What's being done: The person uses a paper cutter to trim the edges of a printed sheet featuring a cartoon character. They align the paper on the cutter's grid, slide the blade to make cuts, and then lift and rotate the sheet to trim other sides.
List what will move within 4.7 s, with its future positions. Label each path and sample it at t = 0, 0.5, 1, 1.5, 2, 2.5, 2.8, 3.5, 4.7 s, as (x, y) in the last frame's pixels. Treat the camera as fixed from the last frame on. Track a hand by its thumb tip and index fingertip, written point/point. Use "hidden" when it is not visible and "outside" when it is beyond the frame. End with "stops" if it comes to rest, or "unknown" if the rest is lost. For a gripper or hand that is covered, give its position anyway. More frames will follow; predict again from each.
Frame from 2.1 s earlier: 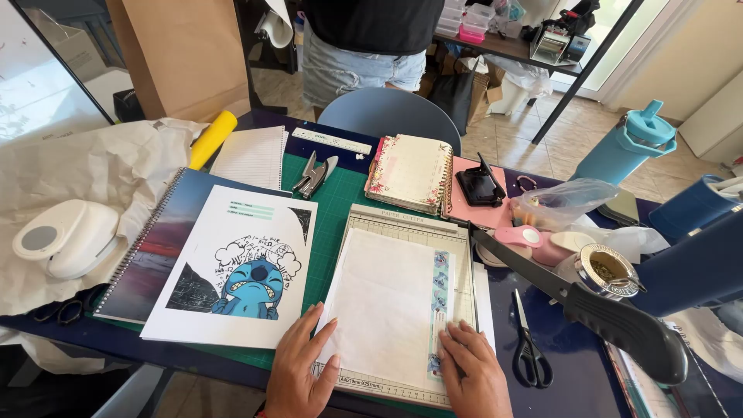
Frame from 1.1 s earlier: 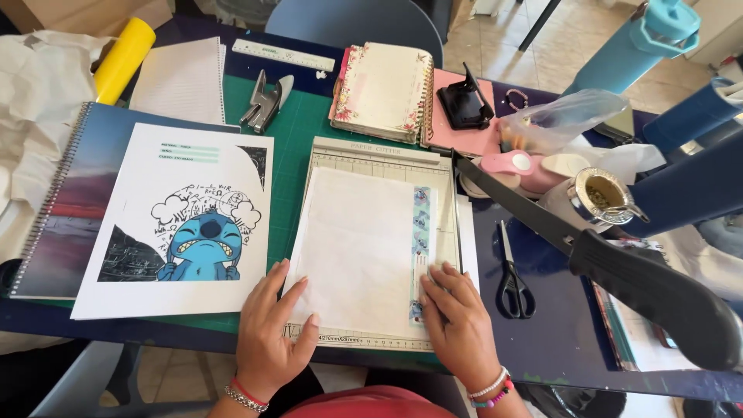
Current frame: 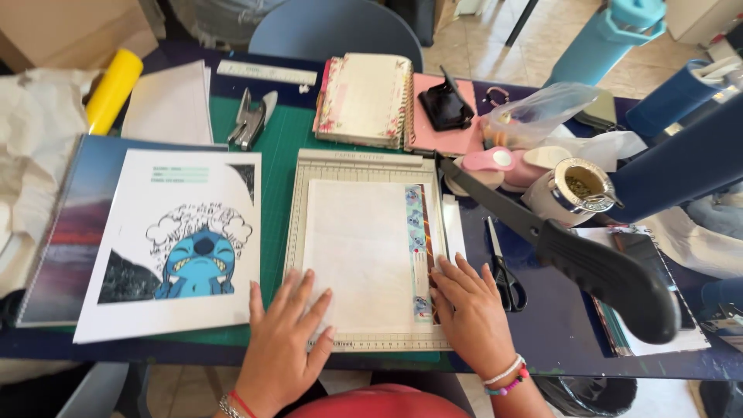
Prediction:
white sheet with blue cartoon border strip: (365, 258) (351, 247) (356, 242) (366, 246) stops
paper cutter blade arm with black handle: (548, 238) (548, 238) (548, 238) (548, 238) (548, 238) (555, 256) (555, 258) (546, 265) (508, 328)
left hand: (335, 331)/(332, 292) (323, 312)/(314, 279) (447, 290)/(442, 211) (385, 143)/(394, 152) (449, 291)/(443, 197) (453, 296)/(449, 205) (453, 296)/(449, 204) (454, 294)/(447, 203) (453, 297)/(444, 199)
right hand: (436, 292)/(430, 272) (446, 287)/(443, 267) (489, 295)/(484, 280) (505, 299)/(503, 286) (575, 329)/outside (587, 313)/(657, 269) (590, 312)/(658, 268) (579, 324)/(637, 281) (515, 384)/(536, 374)

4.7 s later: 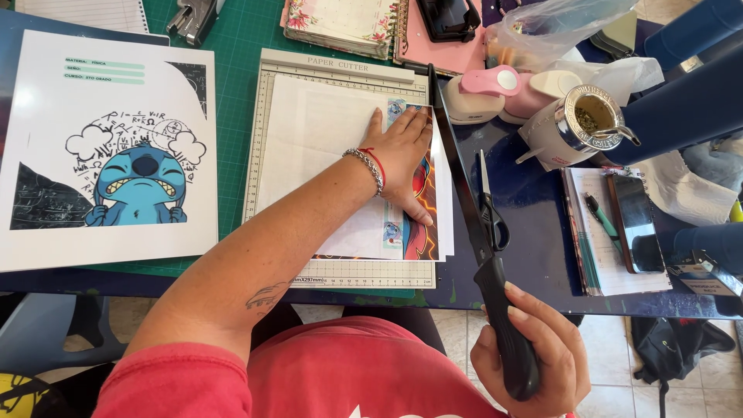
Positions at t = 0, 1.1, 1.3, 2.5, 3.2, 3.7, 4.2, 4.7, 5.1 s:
white sheet with blue cartoon border strip: (333, 170) (330, 169) (330, 170) (333, 172) (337, 173) (338, 169) (329, 234) (354, 237) (352, 239)
orange printed sheet with boxing Stitch cartoon: (421, 183) (420, 182) (419, 183) (425, 188) (431, 188) (427, 188) (403, 189) (327, 154) (323, 153)
paper cutter blade arm with black handle: (489, 267) (486, 272) (486, 272) (456, 290) (451, 291) (477, 290) (527, 253) stops
left hand: (430, 231)/(431, 121) (430, 233)/(431, 123) (430, 234)/(431, 123) (426, 234)/(431, 124) (429, 236)/(435, 123) (428, 231)/(436, 121) (405, 184)/(369, 137) (323, 231)/(334, 188) (295, 307)/(333, 291)
right hand: (489, 323)/(513, 315) (488, 323)/(513, 317) (488, 323)/(511, 317) (418, 386)/(463, 337) (441, 345)/(459, 303) (476, 343)/(480, 323) (539, 317)/(593, 298) (536, 308)/(587, 283) (538, 303)/(590, 281)

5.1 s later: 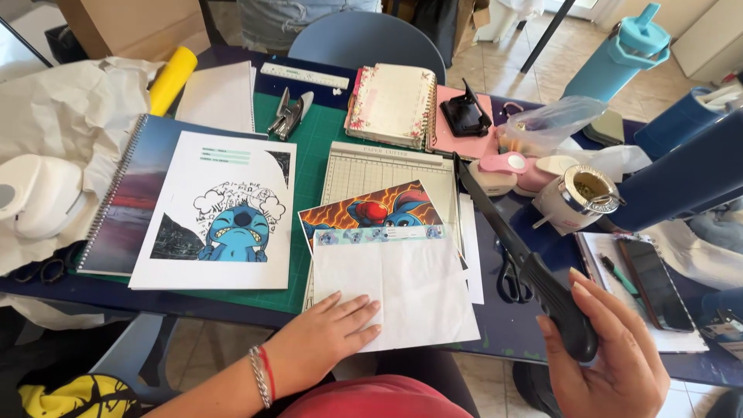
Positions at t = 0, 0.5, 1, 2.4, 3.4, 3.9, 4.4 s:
white sheet with blue cartoon border strip: (392, 287) (313, 164) (378, 238) (366, 262) stops
paper cutter blade arm with black handle: (528, 265) (530, 266) (523, 274) (515, 286) stops
left hand: (345, 340)/(377, 329) (229, 211)/(236, 182) (359, 309)/(380, 298) (297, 309)/(304, 291) (303, 324)/(305, 299) (297, 326)/(297, 300) (295, 329)/(296, 301)
right hand: (543, 312)/(577, 289) (543, 318)/(578, 295) (534, 333)/(597, 316) (402, 365)/(390, 329) (398, 362)/(381, 329) (416, 352)/(420, 326) (418, 347)/(427, 318)

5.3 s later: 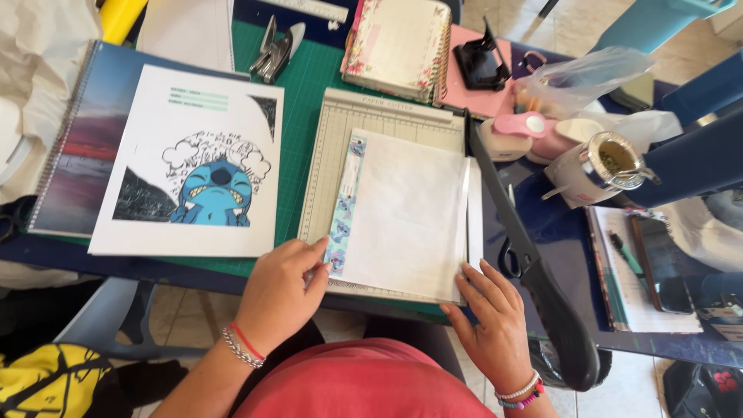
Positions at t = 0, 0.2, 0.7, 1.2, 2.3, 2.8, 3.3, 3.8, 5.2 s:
white sheet with blue cartoon border strip: (401, 215) (405, 209) (366, 189) (357, 181) stops
orange printed sheet with boxing Stitch cartoon: (462, 226) (469, 223) (437, 220) (438, 216) (442, 216) (442, 214) (441, 215) (441, 215) (443, 223)
paper cutter blade arm with black handle: (534, 272) (534, 272) (534, 272) (526, 264) (521, 249) (518, 251) (517, 253) (512, 258) (489, 261)
left hand: (325, 264)/(331, 239) (332, 260)/(342, 242) (337, 279)/(339, 241) (448, 248)/(454, 174) (453, 248)/(462, 158) (453, 248)/(463, 157) (453, 249)/(463, 158) (452, 250)/(463, 159) (454, 259)/(461, 160)
right hand: (443, 305)/(457, 279) (464, 292)/(467, 272) (467, 285)/(469, 266) (512, 275)/(556, 261) (514, 282)/(531, 263) (512, 283)/(529, 267) (509, 288)/(528, 272) (508, 292)/(526, 275) (501, 294)/(522, 274)

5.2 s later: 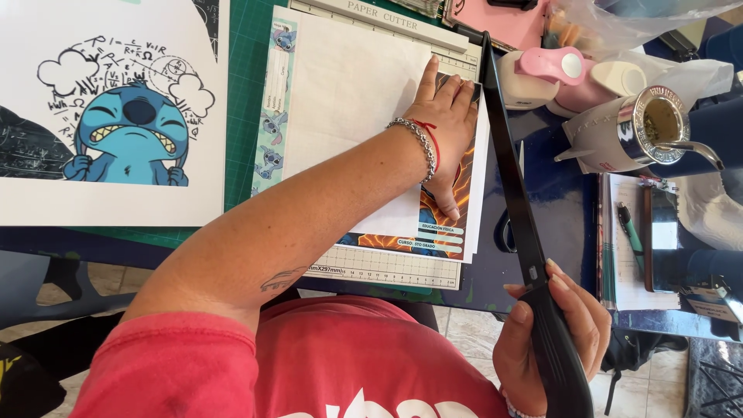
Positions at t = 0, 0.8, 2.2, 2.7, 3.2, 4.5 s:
right hand: (524, 304)/(555, 282) (527, 308)/(556, 282) (530, 305)/(562, 282) (530, 304)/(564, 282) (529, 301)/(562, 281) (508, 310)/(576, 281)

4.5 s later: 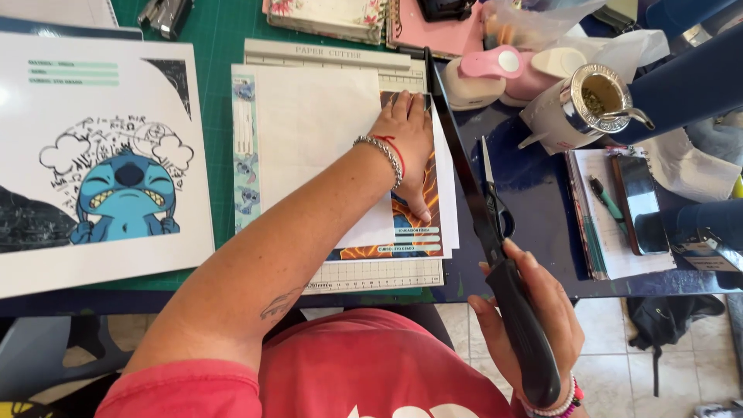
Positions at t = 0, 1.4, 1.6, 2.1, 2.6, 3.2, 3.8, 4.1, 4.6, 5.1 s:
paper cutter blade arm with black handle: (502, 269) (499, 271) (500, 271) (499, 272) (499, 272) (497, 271) (497, 272) (498, 272) (509, 281) (483, 291)
right hand: (472, 298)/(524, 260) (494, 370)/(544, 333) (495, 369)/(543, 333) (496, 367)/(542, 334) (495, 365)/(542, 332) (495, 365)/(540, 334) (496, 366)/(539, 332) (496, 366)/(539, 332) (497, 365)/(536, 324) (482, 345)/(501, 316)

